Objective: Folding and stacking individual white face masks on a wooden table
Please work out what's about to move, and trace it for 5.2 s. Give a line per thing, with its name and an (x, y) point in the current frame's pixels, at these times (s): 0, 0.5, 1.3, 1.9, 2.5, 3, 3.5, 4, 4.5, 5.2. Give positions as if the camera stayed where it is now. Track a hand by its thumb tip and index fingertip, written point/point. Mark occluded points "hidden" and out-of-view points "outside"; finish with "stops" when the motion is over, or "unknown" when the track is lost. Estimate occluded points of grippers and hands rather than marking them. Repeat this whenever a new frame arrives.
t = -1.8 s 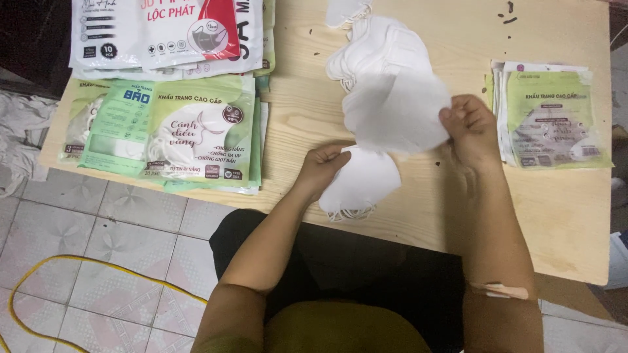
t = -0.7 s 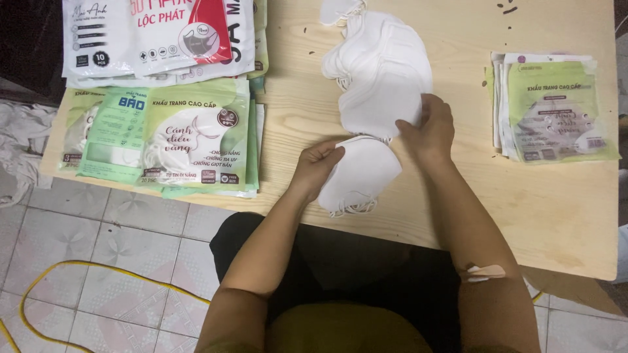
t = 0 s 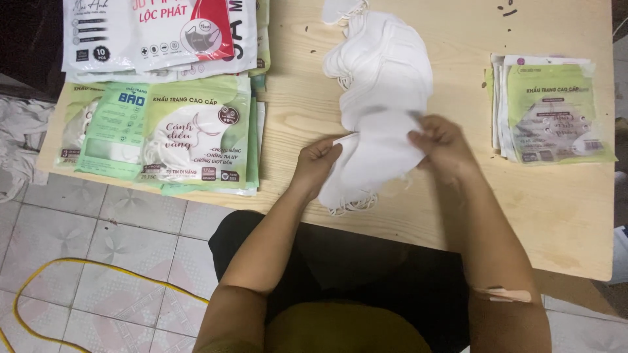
stack of white face masks: (349, 178) (355, 173) (357, 172) (355, 172) (346, 176) (359, 175) (362, 172) (363, 173) (363, 172) (348, 179)
white face mask: (388, 145) (358, 168) (358, 171) (355, 171) hidden hidden hidden hidden hidden hidden
white face mask: hidden (382, 103) (382, 103) (380, 106) (390, 157) (364, 173) (363, 172) (364, 173) (364, 172) hidden
white face mask: hidden hidden hidden hidden hidden (378, 102) (378, 102) (377, 106) (401, 111) (384, 160)
left hand: (342, 145)/(346, 139) (343, 143)/(345, 139) (350, 148)/(351, 140) (350, 148)/(350, 140) (347, 146)/(350, 139) (352, 147)/(353, 141) (348, 147)/(352, 136) (347, 156)/(360, 147) (344, 156)/(355, 151) (327, 130)/(345, 141)
right hand: (409, 131)/(414, 122) (379, 149)/(382, 147) (400, 110)/(421, 89) (400, 113)/(411, 97) (405, 138)/(406, 127) (367, 145)/(370, 149) (400, 102)/(413, 85) (406, 100)/(418, 92) (442, 101)/(457, 91) (406, 141)/(410, 130)

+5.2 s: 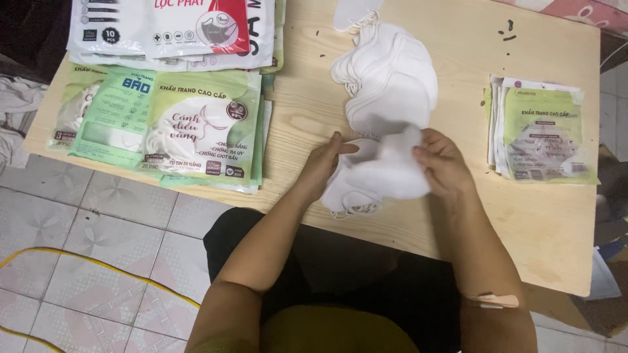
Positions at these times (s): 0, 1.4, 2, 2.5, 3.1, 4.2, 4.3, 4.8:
stack of white face masks: (351, 183) (364, 181) (367, 180) (367, 180) (359, 181) (363, 181) stops
white face mask: (391, 167) (366, 180) (368, 179) (368, 180) hidden hidden hidden hidden
white face mask: hidden (387, 106) (387, 106) (401, 113) (375, 175) (365, 180) stops
left hand: (335, 133)/(351, 145) (358, 155)/(360, 156) (354, 153)/(358, 147) (358, 153)/(363, 150) (350, 151)/(357, 151) (352, 150)/(361, 153) (353, 151)/(362, 154) (357, 152)/(359, 153)
right hand: (411, 150)/(415, 140) (381, 157)/(381, 151) (406, 114)/(433, 92) (433, 108)/(446, 104) (399, 155)/(403, 148) (386, 154)/(388, 152) (384, 156)/(386, 152) (405, 111)/(423, 96)

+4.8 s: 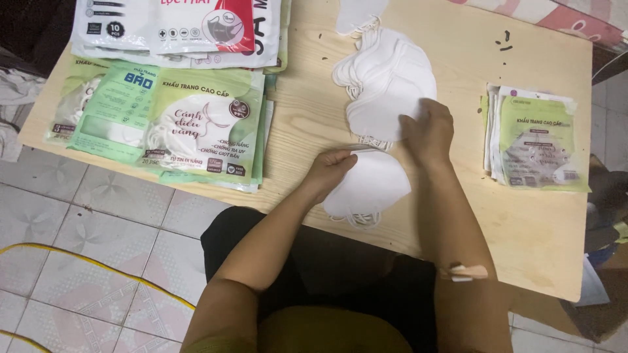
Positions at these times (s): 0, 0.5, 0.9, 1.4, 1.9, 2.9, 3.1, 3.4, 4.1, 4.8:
white face mask: (384, 113) (389, 112) (374, 180) (365, 181) (370, 184) hidden hidden hidden hidden hidden
white face mask: hidden hidden (383, 110) (383, 110) (383, 110) (385, 175) (373, 181) (368, 184) stops
right hand: (406, 117)/(423, 103) (423, 105)/(428, 103) (396, 154)/(400, 148) (382, 161)/(385, 160) (406, 107)/(425, 86) (415, 148)/(422, 141) (394, 157)/(397, 152) (388, 162)/(392, 158) (385, 163)/(389, 158) (402, 107)/(425, 88)

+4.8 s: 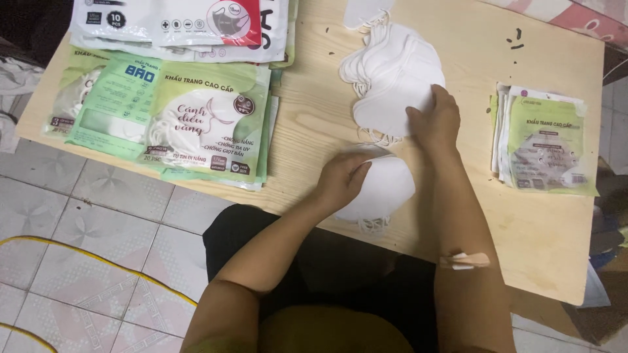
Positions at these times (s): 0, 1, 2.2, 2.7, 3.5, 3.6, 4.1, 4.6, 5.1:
white face mask: (389, 110) (419, 119) (375, 187) (375, 186) hidden hidden hidden hidden hidden
white face mask: hidden hidden (389, 106) (395, 107) (377, 187) (375, 187) (370, 187) (367, 192) (384, 196)
right hand: (411, 107)/(436, 88) (453, 105)/(456, 102) (409, 108)/(432, 90) (426, 101)/(433, 97) (396, 170)/(396, 154) (393, 171)/(394, 155) (386, 174)/(389, 153) (386, 170)/(389, 165) (402, 170)/(408, 162)

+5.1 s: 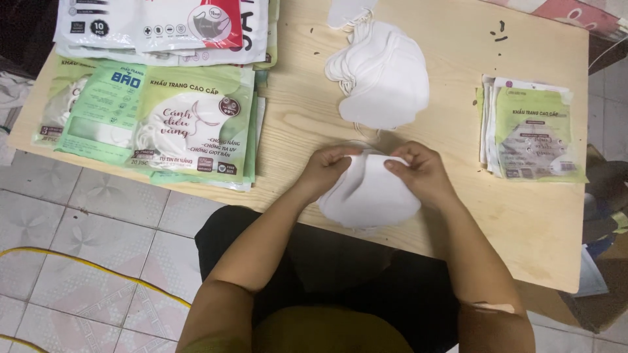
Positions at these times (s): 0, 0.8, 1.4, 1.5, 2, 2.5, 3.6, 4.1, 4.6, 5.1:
white face mask: (379, 102) (379, 102) (403, 104) (403, 124) (366, 185) (366, 188) hidden hidden hidden hidden
white face mask: hidden hidden hidden hidden (382, 101) (382, 101) (386, 179) (371, 196) stops
left hand: (349, 158)/(359, 147) (354, 159)/(358, 156) (356, 159)/(362, 156) (353, 157)/(358, 154) (350, 154)/(359, 154) (350, 159)/(357, 156) (351, 159)/(358, 151) (349, 154)/(359, 156) (358, 164)/(361, 163) (359, 169)/(363, 165)
right hand: (389, 164)/(395, 156) (396, 100)/(415, 82) (433, 96)/(439, 90) (435, 107)/(440, 103) (384, 161)/(389, 159) (389, 141)/(395, 132) (395, 160)/(400, 155) (386, 167)/(388, 162) (406, 130)/(409, 122) (402, 99)/(429, 77)

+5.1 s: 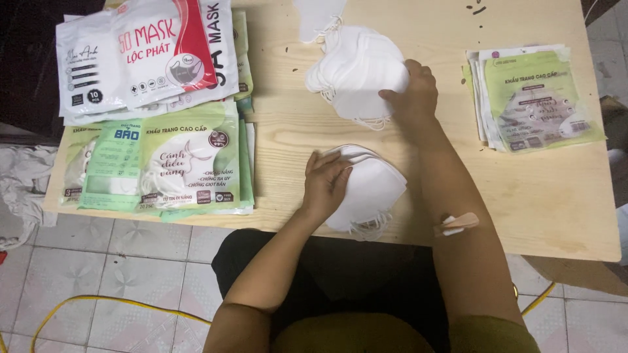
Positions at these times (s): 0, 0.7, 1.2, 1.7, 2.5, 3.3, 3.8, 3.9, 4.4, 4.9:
stack of white face masks: (367, 189) (357, 193) (361, 187) (368, 189) (363, 196) (362, 191) (336, 173) (332, 169) (355, 174) (355, 177)
white face mask: (372, 90) (387, 176) (363, 189) (369, 191) hidden hidden hidden hidden hidden hidden
white face mask: hidden (369, 89) (369, 89) (369, 89) (382, 146) (363, 191) hidden hidden hidden hidden
left hand: (350, 170)/(352, 166) (345, 164)/(351, 161) (344, 162)/(353, 157) (346, 168)/(353, 158) (348, 175)/(356, 165) (345, 164)/(348, 162) (291, 151)/(298, 149) (292, 151)/(300, 148) (337, 154)/(343, 156) (336, 159)/(343, 162)
right hand: (381, 94)/(404, 66) (396, 143)/(402, 136) (378, 162)/(381, 158) (386, 90)/(406, 63) (400, 130)/(411, 127) (382, 154)/(380, 138) (356, 166)/(363, 133) (367, 139)/(380, 109) (378, 105)/(393, 75) (376, 101)/(387, 99)

